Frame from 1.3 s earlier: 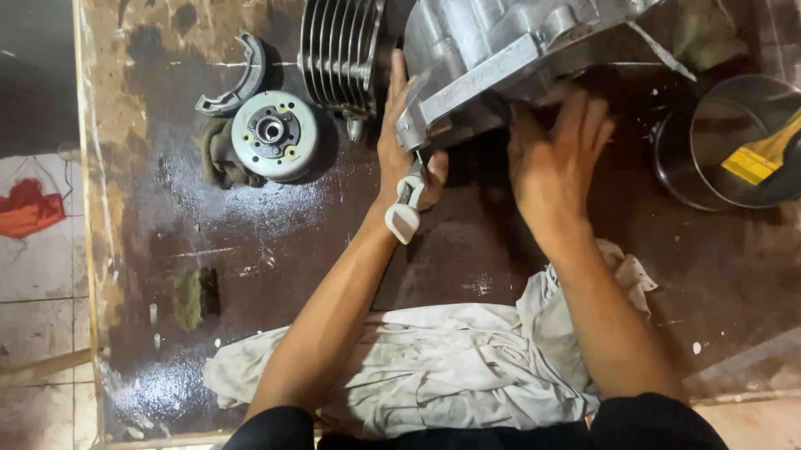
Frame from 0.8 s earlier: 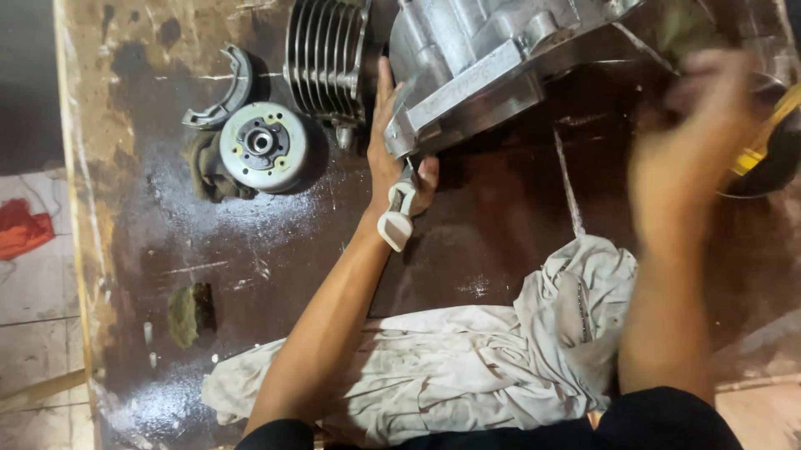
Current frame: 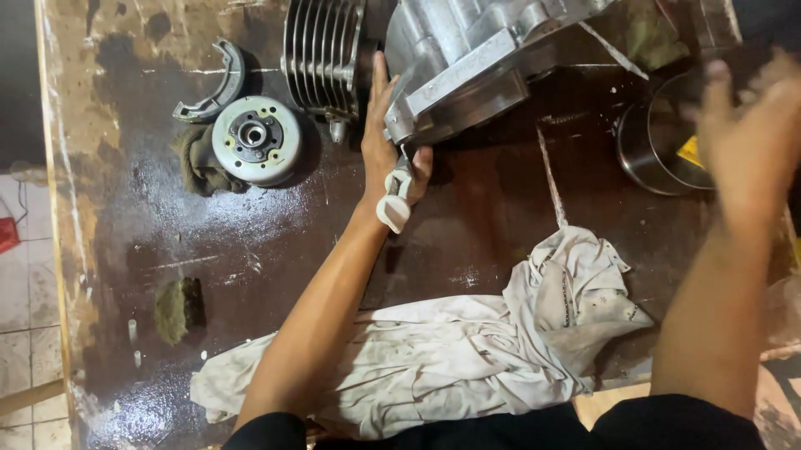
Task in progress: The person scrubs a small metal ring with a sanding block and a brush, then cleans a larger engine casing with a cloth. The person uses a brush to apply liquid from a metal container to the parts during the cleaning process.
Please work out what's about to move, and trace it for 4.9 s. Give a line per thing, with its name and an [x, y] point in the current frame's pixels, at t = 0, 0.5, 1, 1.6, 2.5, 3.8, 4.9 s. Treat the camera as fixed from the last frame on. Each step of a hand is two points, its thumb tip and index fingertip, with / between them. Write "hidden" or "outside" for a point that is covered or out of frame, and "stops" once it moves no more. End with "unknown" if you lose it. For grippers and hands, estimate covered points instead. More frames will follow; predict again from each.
large silver engine casing: [473, 53] [487, 40] [483, 50] stops
left hand: [428, 143]/[396, 73] [436, 136]/[406, 63] [436, 137]/[408, 67] [437, 135]/[412, 69] [437, 139]/[412, 74] [430, 136]/[401, 69] [430, 138]/[402, 72]
right hand: [712, 88]/[735, 90] [498, 80]/[515, 49] [482, 139]/[482, 105] [483, 125]/[479, 108] [445, 152]/[470, 116] [462, 150]/[478, 108] [486, 137]/[489, 124]

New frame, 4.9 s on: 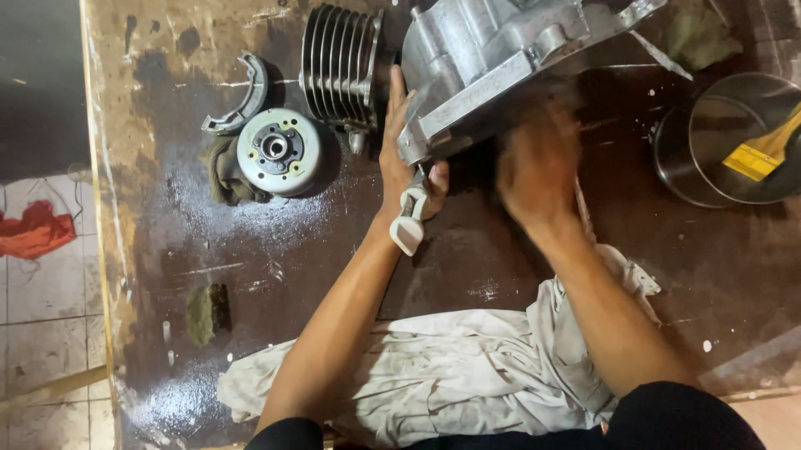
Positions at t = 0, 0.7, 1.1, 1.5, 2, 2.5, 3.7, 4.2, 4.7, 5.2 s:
dark scouring pad: hidden hidden [520, 104] [524, 103] [530, 101] [544, 108] hidden hidden hidden hidden
left hand: [441, 159]/[413, 90] [442, 159]/[415, 89] [441, 160]/[415, 87] [440, 163]/[413, 88] [441, 162]/[414, 89] [441, 164]/[411, 90] [441, 164]/[416, 92] [441, 169]/[407, 94] [451, 196]/[405, 89] [444, 153]/[409, 88]
right hand: [507, 149]/[510, 136] [471, 174]/[473, 154] [477, 151]/[486, 130] [477, 146]/[482, 131] [490, 141]/[491, 123] [492, 142]/[493, 126] [483, 172]/[480, 158] [495, 161]/[492, 123] [464, 181]/[455, 149] [453, 183]/[433, 158]

